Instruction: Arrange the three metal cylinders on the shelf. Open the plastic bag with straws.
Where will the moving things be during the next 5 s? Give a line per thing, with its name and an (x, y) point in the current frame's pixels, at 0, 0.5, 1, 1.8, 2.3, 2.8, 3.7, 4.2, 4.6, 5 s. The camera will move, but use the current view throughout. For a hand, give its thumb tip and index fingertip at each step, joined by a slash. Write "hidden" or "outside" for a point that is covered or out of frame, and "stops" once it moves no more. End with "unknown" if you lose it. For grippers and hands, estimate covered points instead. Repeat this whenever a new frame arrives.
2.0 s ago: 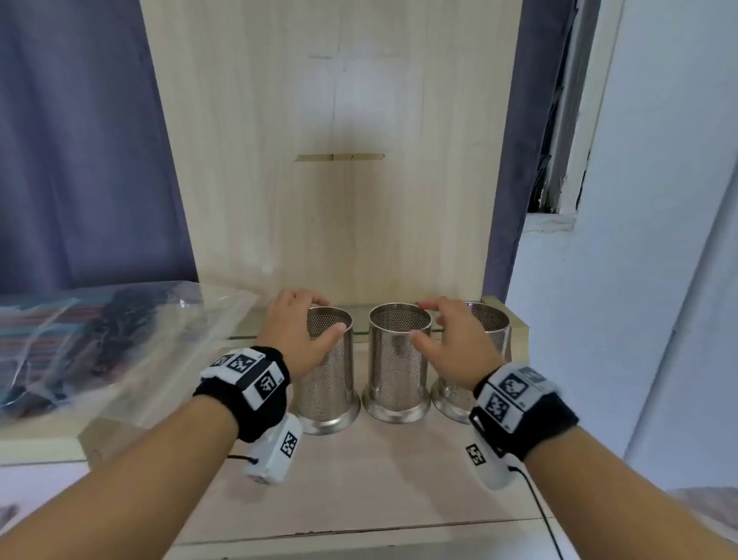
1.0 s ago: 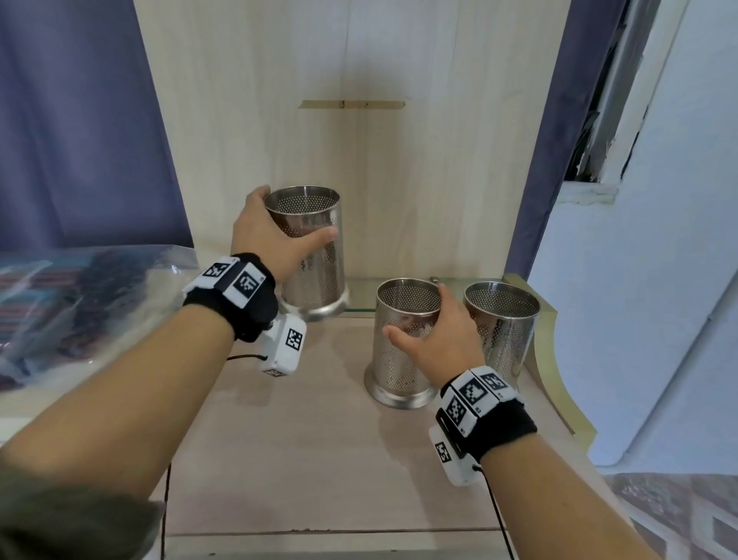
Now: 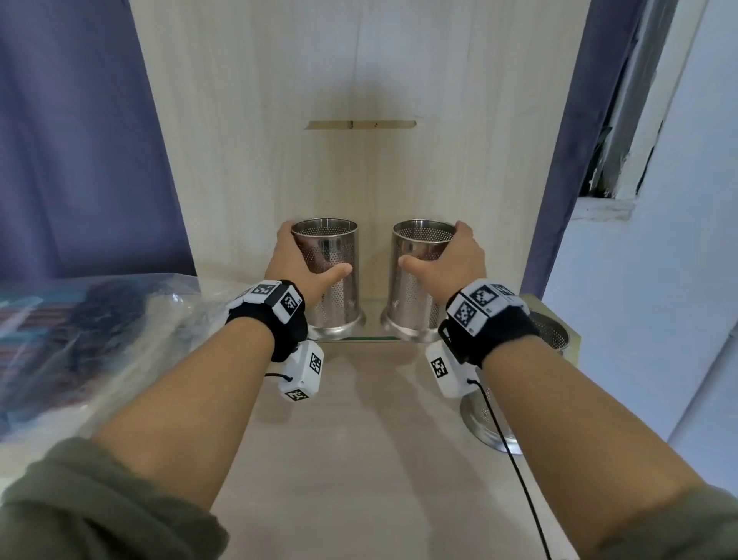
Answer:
perforated metal cylinder: (507, 393) (507, 393) (508, 398) (555, 501) stops
clear plastic bag of straws: (78, 346) (78, 346) (78, 346) outside (243, 421) (350, 442) (391, 436) (384, 433) (386, 450) (386, 459)
left hand: (347, 265)/(297, 223) (341, 263)/(275, 218) (218, 357)/(161, 306) (187, 213)/(202, 244) (211, 12)/(271, 58) (283, 169)/(321, 192) (381, 169)/(362, 171) (408, 166)/(392, 165) (431, 191)/(390, 203) (421, 207)/(397, 231)
right hand: (399, 258)/(443, 231) (404, 275)/(448, 231) (480, 334)/(552, 300) (439, 338)/(503, 275) (304, 261)/(372, 190) (413, 236)/(397, 240) (420, 139)/(400, 180) (417, 125)/(414, 156) (419, 178)/(391, 171) (396, 182)/(393, 178)

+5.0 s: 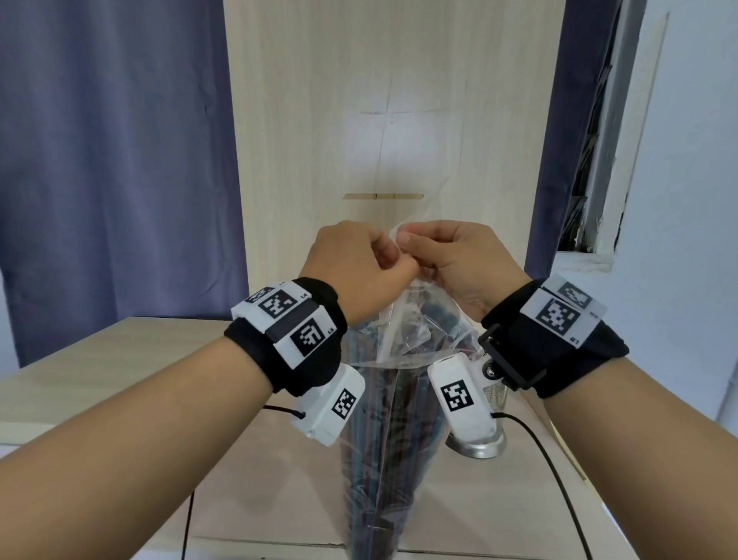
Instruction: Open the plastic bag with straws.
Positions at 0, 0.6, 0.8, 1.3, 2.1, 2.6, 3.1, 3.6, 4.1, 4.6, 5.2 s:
clear plastic bag of straws: (390, 410) (392, 407) (391, 407) (387, 415) (385, 418) (390, 412) (390, 409) (393, 406) (390, 401) (366, 402) (363, 415)
left hand: (411, 251)/(398, 264) (402, 237)/(397, 257) (398, 235)/(390, 256) (378, 234)/(385, 256) (374, 221)/(377, 250) (385, 218)/(375, 208) (362, 217)/(388, 216) (354, 250)/(383, 224) (352, 276)/(306, 219) (324, 279)/(320, 221) (389, 336)/(336, 262)
right hand: (398, 238)/(396, 236) (399, 234)/(392, 226) (396, 235)/(389, 227) (405, 236)/(395, 221) (404, 239)/(411, 230) (409, 212)/(397, 218) (409, 214)/(392, 216) (433, 243)/(409, 237) (438, 259)/(457, 205) (446, 275)/(438, 268) (441, 285)/(398, 281)

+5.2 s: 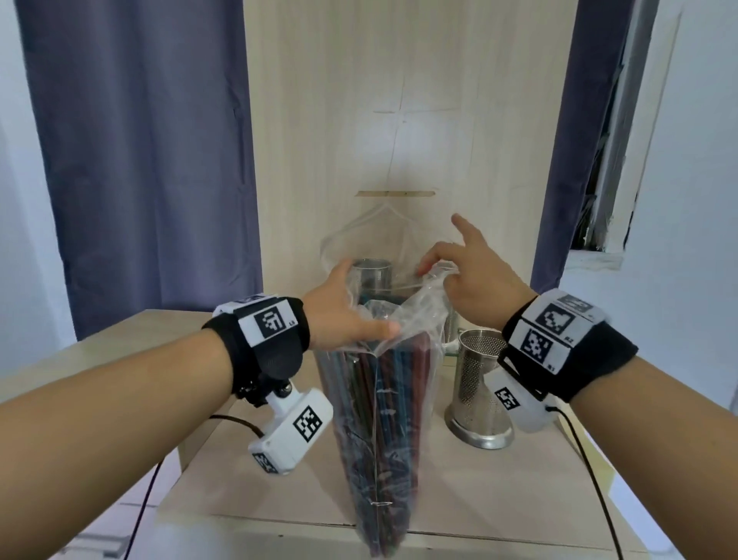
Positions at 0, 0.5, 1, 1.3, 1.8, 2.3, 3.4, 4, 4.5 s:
clear plastic bag of straws: (381, 398) (381, 407) (385, 410) (390, 410) (393, 419) (389, 413) (390, 410) (392, 413) (399, 420)
left hand: (404, 325)/(352, 255) (383, 359)/(373, 319) (387, 359)/(351, 372) (377, 372)/(369, 360) (377, 389)/(363, 321) (387, 385)/(375, 285) (364, 386)/(381, 310) (383, 346)/(382, 355) (392, 381)/(376, 311)
right hand: (454, 278)/(413, 274) (415, 363)/(418, 309) (437, 370)/(446, 343) (432, 326)/(459, 344) (438, 355)/(431, 331) (438, 382)/(422, 306) (442, 322)/(433, 311) (441, 301)/(417, 312) (466, 313)/(413, 332)

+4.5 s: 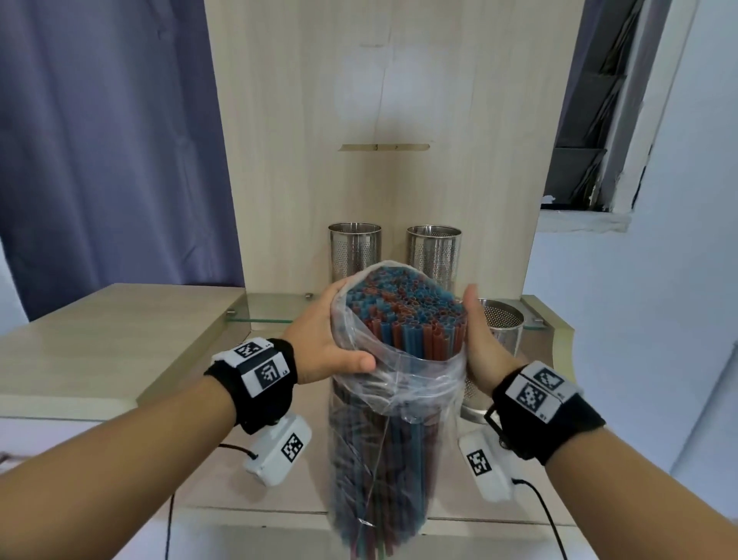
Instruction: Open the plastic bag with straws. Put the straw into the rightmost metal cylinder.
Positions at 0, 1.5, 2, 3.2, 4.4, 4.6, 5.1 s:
perforated metal cylinder: (494, 349) (494, 349) (494, 349) (494, 349) (494, 349) (494, 349) (499, 370)
clear plastic bag of straws: (390, 404) (372, 385) (368, 380) (326, 374) (330, 406) stops
left hand: (381, 363)/(363, 282) (379, 387)/(353, 301) (382, 415)/(329, 334) (309, 388)/(337, 287) (377, 427)/(365, 340) (397, 434)/(392, 369) (402, 416)/(390, 376)
right hand: (467, 283)/(406, 305) (447, 254)/(389, 284) (376, 370)/(446, 273) (388, 382)/(421, 327) (442, 360)/(447, 317) (472, 337)/(513, 284) (476, 351)/(504, 308)

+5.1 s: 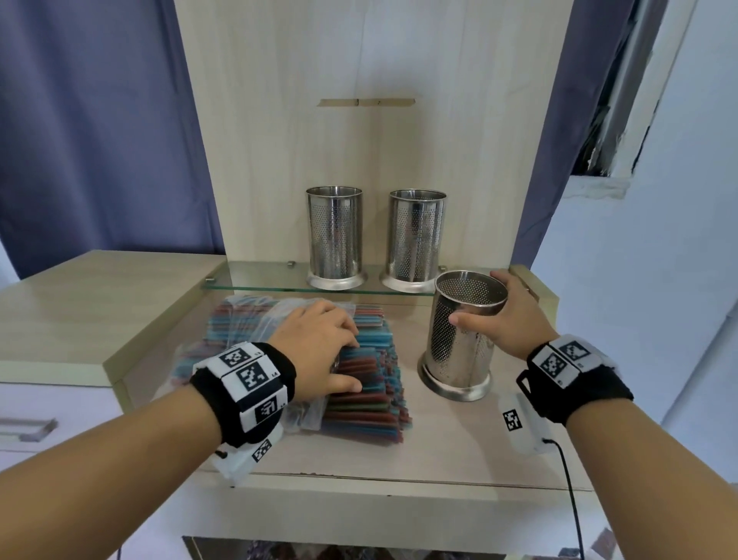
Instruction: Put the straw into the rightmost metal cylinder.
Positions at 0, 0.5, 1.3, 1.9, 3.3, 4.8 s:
perforated metal cylinder: (462, 335) (470, 340) (482, 340) (484, 341) (477, 344) (477, 344)
bunch of red and blue straws: hidden hidden (404, 286) (403, 353) (410, 238) (493, 296)
left hand: (371, 382)/(364, 343) (379, 359)/(371, 335) (435, 296)/(423, 293) (412, 374)/(412, 350) (465, 232)/(475, 211) (355, 401)/(359, 333)
right hand: (453, 319)/(486, 275) (457, 328)/(498, 278) (456, 326)/(496, 277) (456, 324)/(497, 277) (467, 306)/(501, 244) (460, 296)/(464, 294)

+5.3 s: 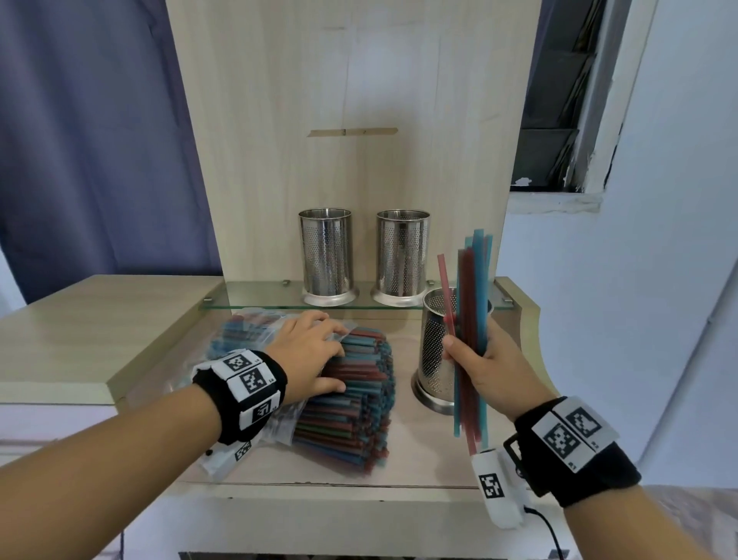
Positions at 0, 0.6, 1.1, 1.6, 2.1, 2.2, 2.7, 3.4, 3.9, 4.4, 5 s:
perforated metal cylinder: (442, 353) (442, 353) (442, 353) (442, 353) (442, 353) (442, 353) (442, 353) (459, 343) (456, 346) (455, 345) (453, 356)
bunch of red and blue straws: (470, 341) (468, 341) (472, 341) (456, 291) (463, 318) (461, 325) (536, 272) (483, 252) (461, 290) stops
left hand: (350, 383)/(345, 351) (358, 351)/(351, 337) (414, 284)/(406, 265) (461, 209)/(448, 200) (503, 250)/(458, 190) (513, 284)/(466, 157) (458, 260)/(430, 213) (469, 341)/(455, 287) (465, 341)/(456, 289) (453, 338)/(449, 277) (355, 403)/(352, 348)
right hand: (441, 333)/(446, 330) (443, 335)/(445, 331) (443, 328)/(448, 325) (433, 287)/(429, 269) (435, 332)/(445, 327) (434, 335)/(451, 339) (490, 273)/(496, 261) (451, 261)/(450, 257) (451, 266)/(444, 277) (453, 322)/(461, 286) (445, 340)/(463, 294)

